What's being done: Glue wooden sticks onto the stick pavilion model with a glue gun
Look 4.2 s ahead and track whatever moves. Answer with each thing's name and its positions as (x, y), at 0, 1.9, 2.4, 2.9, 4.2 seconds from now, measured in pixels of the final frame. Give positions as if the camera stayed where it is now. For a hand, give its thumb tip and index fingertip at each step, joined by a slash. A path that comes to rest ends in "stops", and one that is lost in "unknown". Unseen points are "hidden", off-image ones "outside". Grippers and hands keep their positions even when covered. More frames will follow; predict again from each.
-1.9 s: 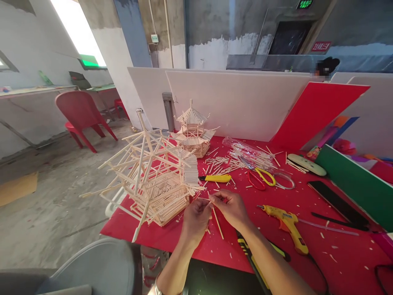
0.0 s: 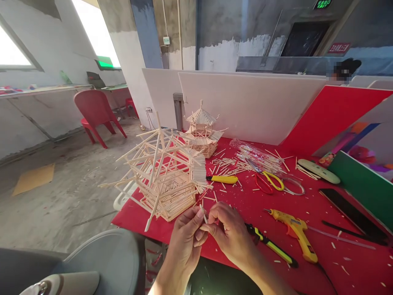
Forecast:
yellow hot glue gun: (296, 227) hidden hidden (282, 197) (233, 182)
short wooden stick bundle: (204, 217) (205, 209) (195, 195) (194, 190) (195, 188)
left hand: (206, 212)/(204, 214) (214, 217)/(207, 214) (196, 198)/(193, 203) (197, 192)/(194, 199) (200, 191)/(196, 198)

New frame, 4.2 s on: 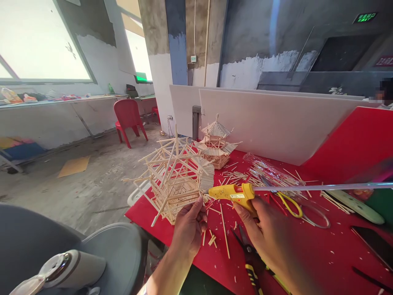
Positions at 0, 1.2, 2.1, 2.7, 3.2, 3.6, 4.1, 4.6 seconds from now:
yellow hot glue gun: (238, 195) (226, 189) (225, 188) (225, 188) (226, 191) (230, 196) (233, 199) (232, 199)
right hand: (238, 206)/(241, 204) (232, 198)/(232, 189) (235, 197)/(232, 191) (234, 198)/(233, 193) (238, 201)/(234, 195) (241, 206)/(238, 198) (245, 210)/(240, 204) (244, 211)/(239, 203)

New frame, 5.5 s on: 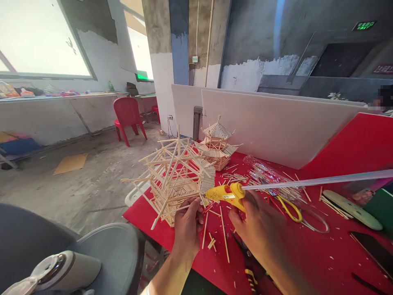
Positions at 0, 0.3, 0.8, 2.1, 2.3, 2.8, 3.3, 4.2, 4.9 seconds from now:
yellow hot glue gun: (230, 194) (229, 194) (228, 194) (231, 194) (232, 195) (307, 234) (299, 247) (304, 254) (304, 254)
short wooden stick bundle: (201, 198) (202, 198) (202, 197) (201, 196) (201, 196) (201, 218) (202, 226) hidden (206, 223)
left hand: (203, 197)/(199, 205) (204, 197)/(199, 205) (204, 196)/(199, 203) (202, 197)/(198, 204) (201, 198)/(199, 207) (202, 219)/(200, 224) (203, 230)/(204, 232) (203, 239)/(208, 239) (210, 227)/(207, 221)
right hand: (239, 204)/(236, 199) (237, 203)/(236, 198) (238, 203)/(235, 196) (231, 201)/(237, 197) (229, 202)/(237, 198) (303, 244)/(307, 252) (291, 249)/(291, 242) (215, 232)/(217, 227) (217, 216)/(214, 219)

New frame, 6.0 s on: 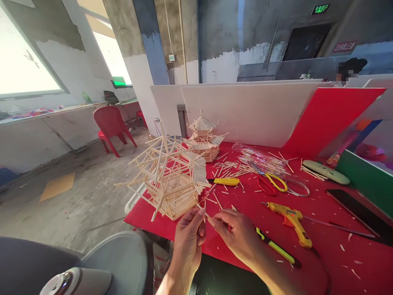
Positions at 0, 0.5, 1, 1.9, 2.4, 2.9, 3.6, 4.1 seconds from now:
yellow hot glue gun: (291, 216) (290, 215) (279, 189) (219, 176) (216, 176) (216, 176) (213, 176) (213, 176)
short wooden stick bundle: (203, 211) (195, 204) (193, 196) (193, 190) stops
left hand: (205, 210)/(201, 213) (200, 209)/(195, 205) (198, 201)/(196, 203) (198, 194)/(197, 202) stops
right hand: (213, 217)/(213, 227) (292, 224)/(295, 228) (281, 206)/(280, 200) (219, 185)/(227, 177) (221, 185)/(223, 177) (222, 185)/(223, 177) (220, 184)/(221, 178) (220, 184)/(219, 177)

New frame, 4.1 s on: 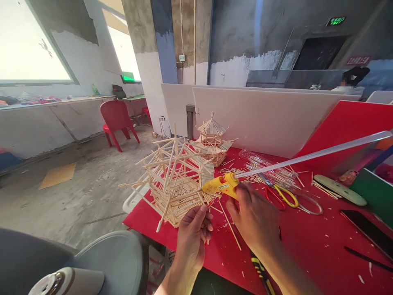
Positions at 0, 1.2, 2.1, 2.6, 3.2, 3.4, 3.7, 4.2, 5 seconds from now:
yellow hot glue gun: (225, 185) (241, 192) (239, 190) (230, 187) (231, 186) (256, 189) (302, 216) (304, 235) (309, 239)
short wooden stick bundle: (201, 200) (203, 197) (204, 198) (206, 199) (206, 199) (204, 212) (213, 221) (211, 215) (208, 223)
left hand: (208, 206)/(207, 212) (208, 202)/(207, 209) (207, 201)/(209, 210) (209, 204)/(211, 212) (208, 205)/(211, 212) (204, 214)/(209, 221) (216, 223)/(214, 230) (214, 217)/(211, 222) (212, 225)/(209, 227)
right hand: (233, 195)/(233, 186) (236, 204)/(247, 194) (234, 201)/(246, 192) (228, 196)/(237, 189) (228, 196)/(237, 189) (248, 202)/(256, 197) (294, 228)/(295, 230) (305, 240)/(303, 241) (223, 210)/(219, 207)

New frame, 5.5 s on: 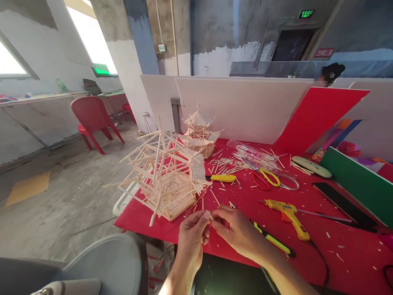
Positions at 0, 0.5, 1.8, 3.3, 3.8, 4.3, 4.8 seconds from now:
short wooden stick bundle: (208, 215) (203, 211) (197, 194) (194, 195) (193, 199) (193, 200) (195, 194)
left hand: (209, 213)/(207, 213) (205, 208)/(204, 218) (198, 191)/(193, 200) (196, 195)/(195, 197) (196, 198)/(193, 203) (196, 199)/(194, 206) (197, 193)/(196, 201)
right hand: (212, 218)/(211, 224) (207, 216)/(206, 224) (208, 206)/(206, 209) (202, 189)/(196, 197) (202, 191)/(197, 197) (208, 195)/(203, 196) (209, 195)/(204, 196)

